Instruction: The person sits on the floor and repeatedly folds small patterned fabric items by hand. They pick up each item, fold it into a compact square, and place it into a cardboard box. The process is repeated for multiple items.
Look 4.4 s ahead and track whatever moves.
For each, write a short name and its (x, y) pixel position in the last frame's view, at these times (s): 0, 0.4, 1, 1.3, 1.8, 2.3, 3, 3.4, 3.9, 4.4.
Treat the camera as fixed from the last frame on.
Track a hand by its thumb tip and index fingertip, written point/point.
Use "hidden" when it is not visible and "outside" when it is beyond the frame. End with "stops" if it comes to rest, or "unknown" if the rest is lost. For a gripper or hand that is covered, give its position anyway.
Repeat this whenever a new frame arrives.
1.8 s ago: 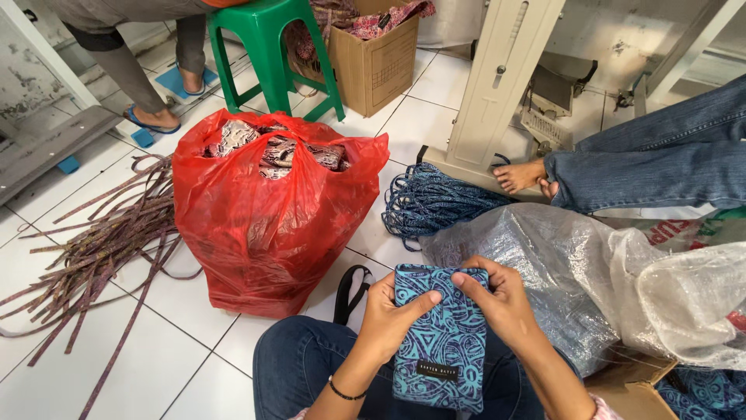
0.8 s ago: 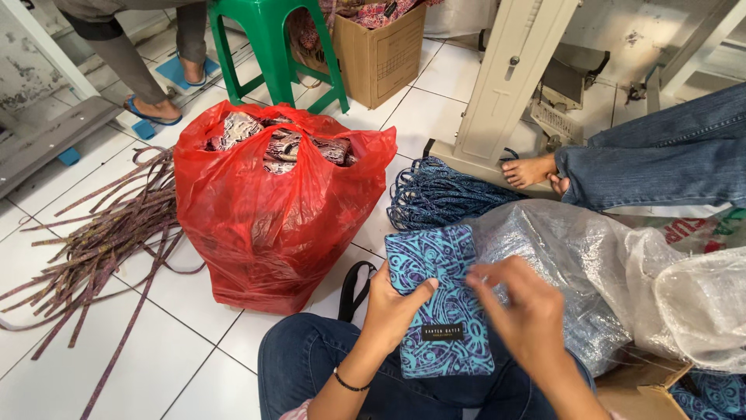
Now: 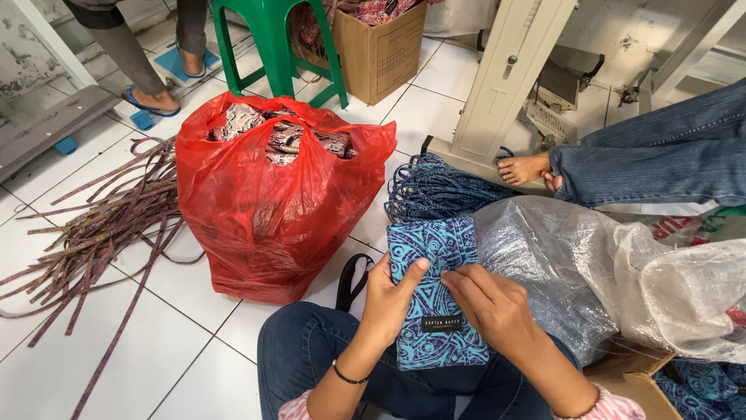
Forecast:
blue patterned fabric pouch: (437, 293) (434, 294) (439, 300) (436, 304) (422, 318) (418, 298) (427, 303) (424, 282) (418, 276) (419, 272)
left hand: (426, 263)/(427, 255) (434, 274)/(425, 254) (441, 295)/(434, 270) (437, 310)/(432, 282) (420, 295)/(418, 278) (415, 282)/(409, 269) (429, 295)/(423, 277) (426, 295)/(417, 275) (417, 292)/(409, 278) (420, 287)/(410, 273)
right hand: (449, 285)/(446, 273) (495, 259)/(499, 255) (462, 289)/(458, 262) (480, 285)/(475, 273) (499, 279)/(489, 277) (494, 298)/(484, 282) (442, 292)/(444, 282) (435, 291)/(438, 287) (428, 291)/(429, 285) (431, 288)/(430, 282)

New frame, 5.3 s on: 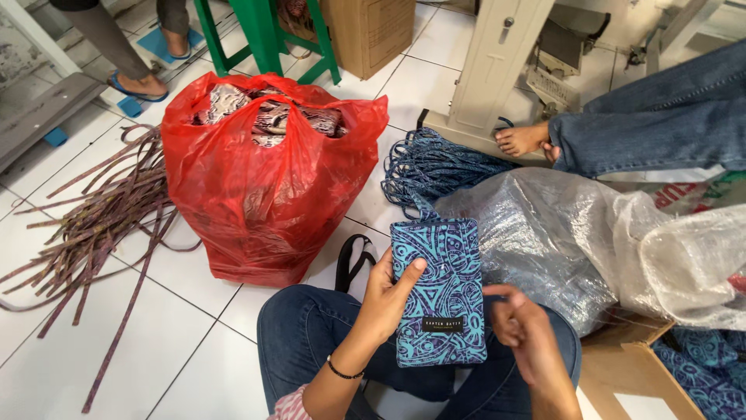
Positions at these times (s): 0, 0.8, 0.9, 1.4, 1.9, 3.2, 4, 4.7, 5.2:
blue patterned fabric pouch: (438, 292) outside outside outside outside stops
blue patterned fabric pouch: hidden hidden hidden hidden hidden hidden outside (492, 323) (483, 350)
translucent woven plastic sack: (594, 245) (594, 245) (594, 245) (594, 245) (578, 239) (558, 234) (611, 240) stops
left hand: (422, 260)/(427, 248) (389, 272)/(395, 262) (378, 278)/(385, 268) (380, 283)/(384, 276) (383, 285)/(387, 276) (394, 293)/(395, 286) (678, 375)/(687, 318) (478, 331)/(482, 304) (481, 305)/(484, 294)
right hand: (516, 298)/(489, 298) outside outside outside (689, 242)/(689, 245) (555, 256)/(555, 259) outside (517, 342)/(524, 307) (511, 323)/(517, 329)

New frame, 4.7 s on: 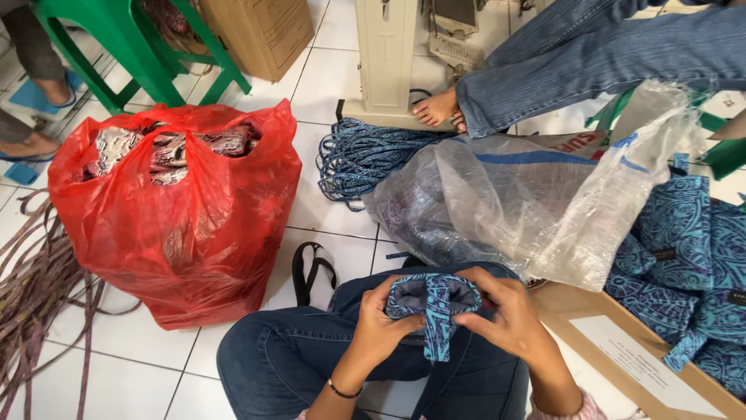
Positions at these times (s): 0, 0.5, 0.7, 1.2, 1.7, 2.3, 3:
blue patterned fabric pouch: (434, 306) (431, 334) (425, 335) (418, 323) (416, 318) (421, 296) (425, 295)
left hand: (424, 316)/(421, 289) (418, 292)/(421, 279) (409, 280)/(415, 274) (402, 265)/(404, 261) (393, 257)/(399, 254) (421, 291)/(404, 267) (419, 298)/(413, 268)
right hand: (458, 318)/(460, 282) (453, 299)/(460, 303) (441, 286)/(445, 289) (432, 300)/(417, 279) (437, 306)/(418, 288) (454, 291)/(467, 259) (432, 281)/(430, 268)

